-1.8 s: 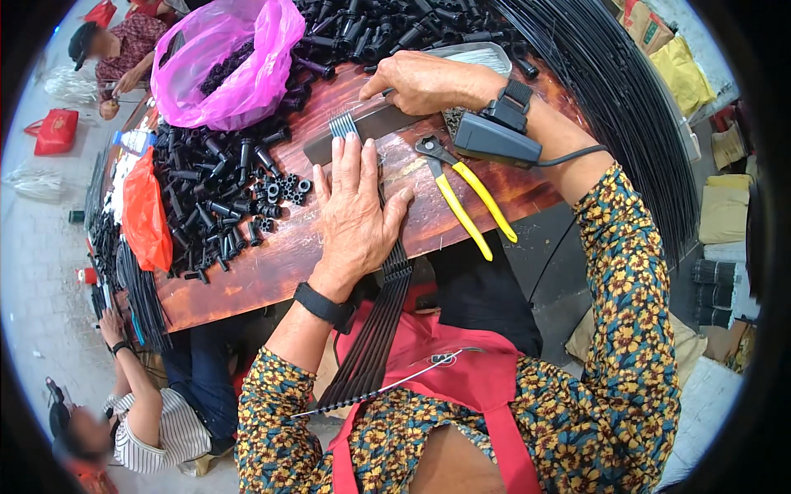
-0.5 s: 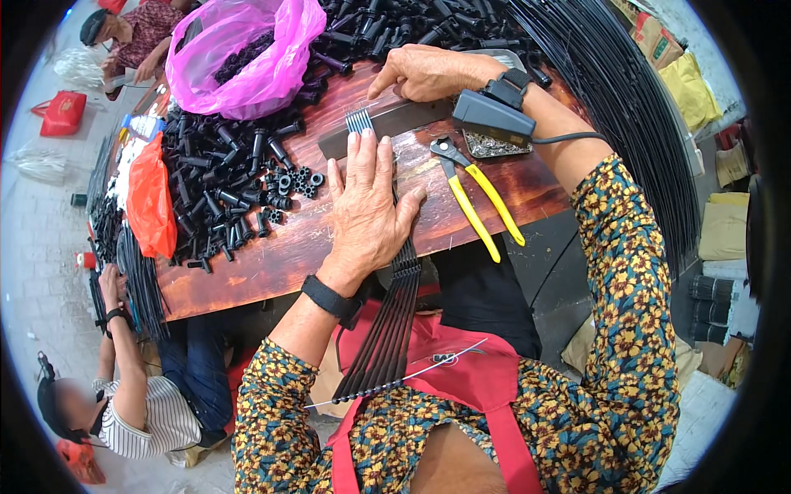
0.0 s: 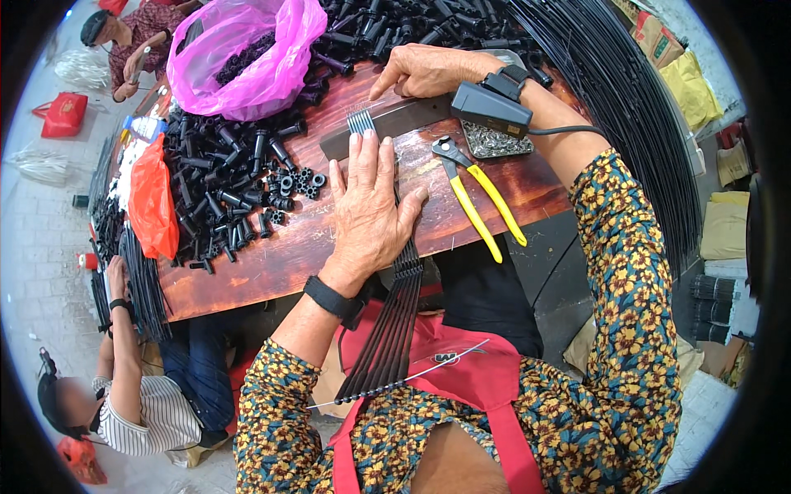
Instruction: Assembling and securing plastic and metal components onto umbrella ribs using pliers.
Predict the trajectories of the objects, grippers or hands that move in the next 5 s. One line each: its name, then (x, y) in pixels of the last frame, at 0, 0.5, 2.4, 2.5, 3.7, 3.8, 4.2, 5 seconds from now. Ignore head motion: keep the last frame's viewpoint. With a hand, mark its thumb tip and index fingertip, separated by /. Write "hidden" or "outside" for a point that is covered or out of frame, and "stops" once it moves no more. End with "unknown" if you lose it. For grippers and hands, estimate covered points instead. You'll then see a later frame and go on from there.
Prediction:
bundle of black umbrella ribs: hidden hidden hidden hidden (321, 165) (389, 181) (395, 302) (339, 285)
right hand: (403, 90)/(369, 93) (397, 91)/(366, 94) (483, 69)/(459, 66) (488, 71)/(465, 69) (364, 257)/(378, 204) (345, 243)/(369, 186) (145, 307)/(238, 183) (357, 347)/(342, 306)

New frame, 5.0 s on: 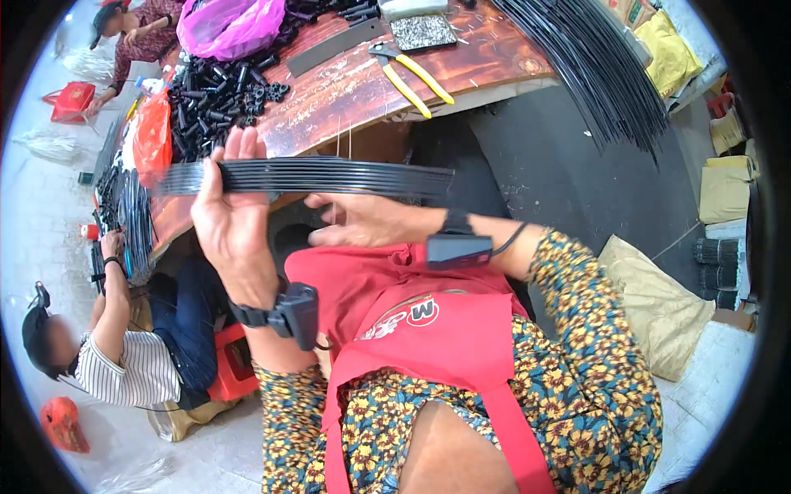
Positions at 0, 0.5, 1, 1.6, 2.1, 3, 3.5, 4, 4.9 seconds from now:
bundle of black umbrella ribs: (303, 175) (313, 128) (347, 144) (319, 166) (307, 159) (320, 142) (289, 166) (273, 182) (376, 285)
left hand: (201, 162)/(218, 149) (289, 158)/(323, 142) (357, 199)/(348, 166) (372, 242)/(369, 213) (398, 263)/(408, 249) (418, 293)/(416, 278) (187, 154)/(198, 139) (183, 104)/(209, 79) (290, 190)/(293, 180)
right hand: (316, 241)/(308, 207) (319, 109)/(300, 96) (302, 124)/(307, 109) (290, 164)/(298, 150) (287, 172)/(281, 155) (320, 189)/(326, 179) (303, 211)/(309, 205) (288, 186)/(292, 206) (306, 212)/(321, 226)

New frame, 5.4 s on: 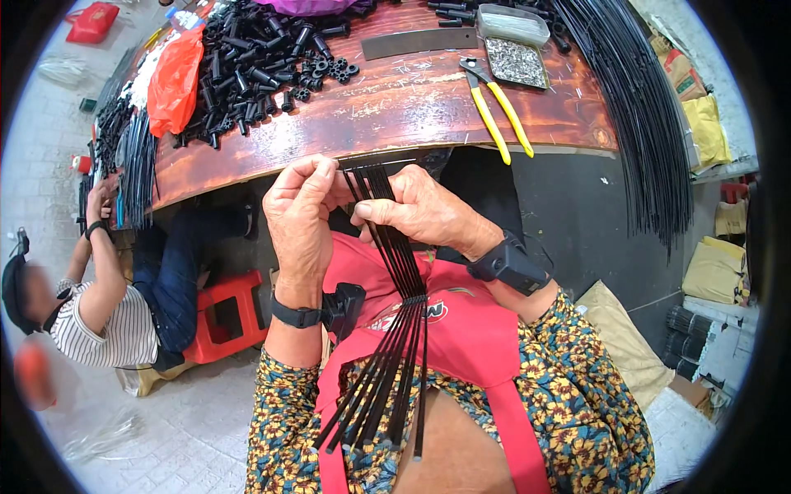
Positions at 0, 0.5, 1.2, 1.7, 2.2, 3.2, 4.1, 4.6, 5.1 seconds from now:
black plastic notched top cap: hidden hidden hidden hidden hidden (296, 126) (325, 153) stops
black plastic runner sleeve: hidden hidden hidden hidden hidden (258, 141) (283, 160) stops
left hand: (321, 167)/(329, 163) (352, 183)/(354, 174) (332, 197)/(334, 164) (254, 83)/(261, 70) (237, 74)/(234, 70) (296, 131)/(292, 108) (313, 155)/(316, 131) stops

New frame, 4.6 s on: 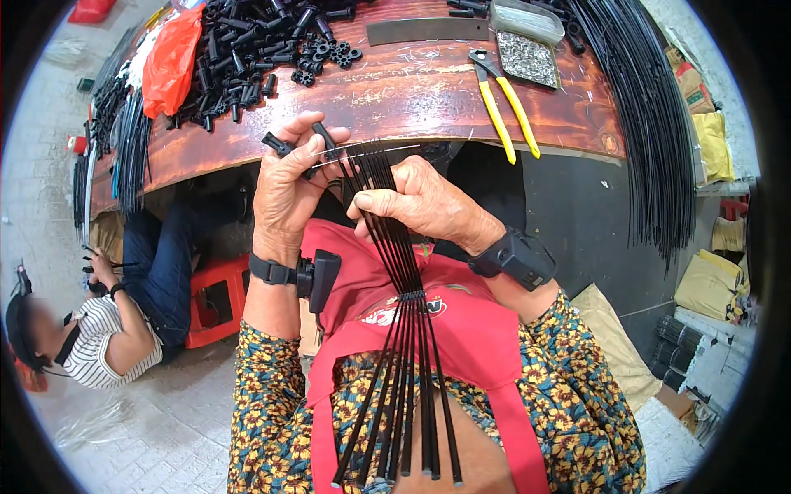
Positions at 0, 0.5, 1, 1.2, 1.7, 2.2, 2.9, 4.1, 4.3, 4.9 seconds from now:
black plastic notched top cap: (325, 140) (326, 140) (328, 143) (333, 141) (338, 140) (331, 137) (334, 137) (334, 147) (326, 149) (341, 141)
black plastic runner sleeve: (279, 146) (283, 146) (282, 152) (285, 150) (289, 172) (288, 162) (292, 172) (296, 175) (290, 176) (296, 171)
left hand: (317, 142)/(317, 115) (317, 143)/(317, 114) (315, 149)/(318, 120) (322, 148)/(322, 119) (333, 169)/(336, 128) (326, 142)/(326, 128) (326, 146)/(324, 130) (317, 159)/(322, 122) (311, 156)/(311, 119) (319, 155)/(311, 118)
right hand: (362, 202)/(363, 220) (361, 201)/(362, 219) (359, 202)/(360, 219) (362, 202)/(365, 218) (363, 195)/(368, 210) (360, 194)/(367, 201) (356, 175)/(367, 190) (357, 184)/(370, 195) (349, 182)/(362, 192) (356, 162)/(345, 137)

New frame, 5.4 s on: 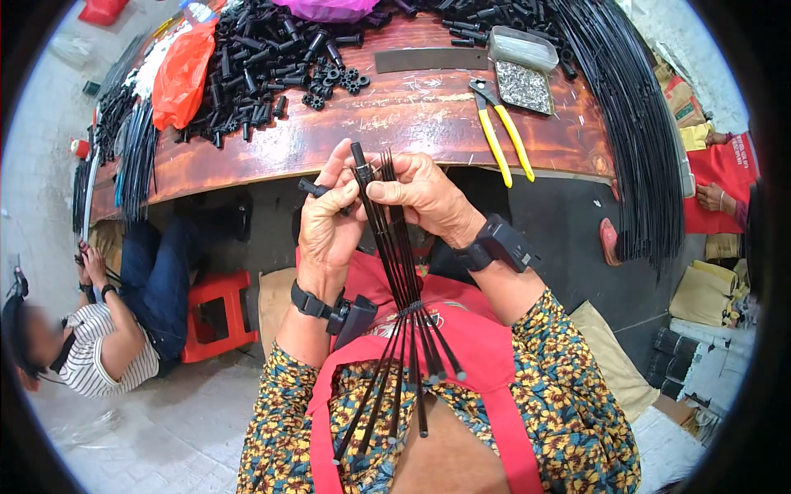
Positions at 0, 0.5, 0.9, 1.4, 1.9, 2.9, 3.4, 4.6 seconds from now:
bundle of black umbrella ribs: (407, 296) (406, 288) (450, 233) (407, 278) (410, 282) (418, 286) (423, 285) (443, 281)
black plastic notched top cap: (361, 162) (373, 154) (403, 150) (383, 148) (373, 153) (363, 158) (374, 161) (380, 162)
black plastic runner sleeve: (315, 190) (273, 196) (232, 202) (173, 214) (311, 155) (325, 103) (371, 90) (424, 118)
left hand: (352, 184)/(345, 142) (128, 414)/(159, 432) (265, 388)/(281, 348) (217, 180)/(219, 154) (350, 149)/(353, 139) (331, 81)/(342, 75) (377, 106)/(386, 80) (423, 128)/(429, 115)
right hand: (367, 189)/(350, 166) (385, 178)/(377, 175) (402, 171)/(394, 166) (390, 174)/(376, 162) (383, 180)/(364, 165) (373, 183)/(361, 175) (386, 191)/(366, 171) (394, 200)/(375, 171)

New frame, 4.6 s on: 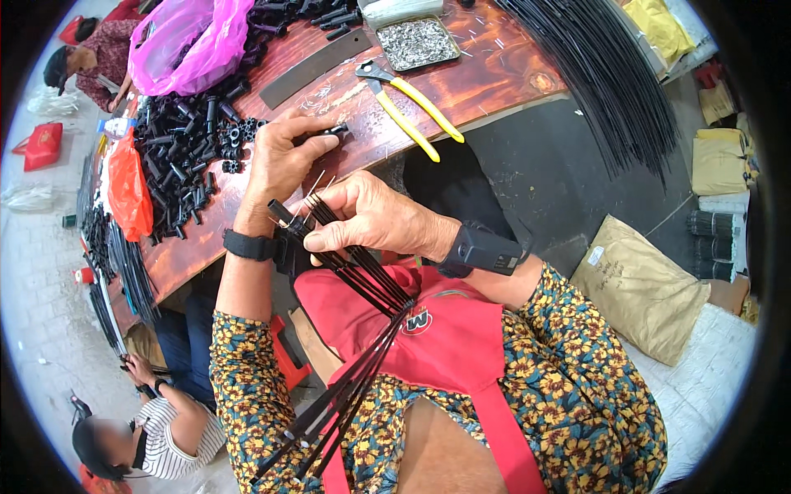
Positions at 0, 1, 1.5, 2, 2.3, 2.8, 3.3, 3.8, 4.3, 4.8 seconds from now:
bundle of black umbrella ribs: (395, 303) (399, 301) (395, 299) (406, 282) (409, 280) (406, 291) (377, 298) (367, 303) (368, 302) (375, 300)
black plastic notched top cap: (285, 216) (292, 213) (294, 210) (306, 190) (307, 188) (302, 200) (297, 197) (291, 206) (286, 191) (294, 184)
black plastic runner sleeve: (329, 133) (302, 106) (311, 117) (344, 95) (347, 94) (263, 125) (236, 180) (250, 172) (264, 163) (267, 162)
left hand: (332, 144)/(333, 127) (299, 114)/(302, 105) (309, 129)/(307, 116) (342, 101)/(339, 87) (346, 100)/(342, 86) (257, 121)/(264, 103) (218, 179)/(229, 160) (234, 167)/(233, 166) (248, 169)/(257, 141) (263, 174)/(270, 137)
right hand: (311, 248)/(289, 224) (314, 241)/(297, 229) (315, 235)/(297, 226) (325, 218)/(306, 205) (328, 217)/(308, 200) (324, 228)/(305, 211) (315, 224)/(302, 214) (306, 227)/(302, 220) (306, 218)/(304, 214) (314, 211)/(312, 209)

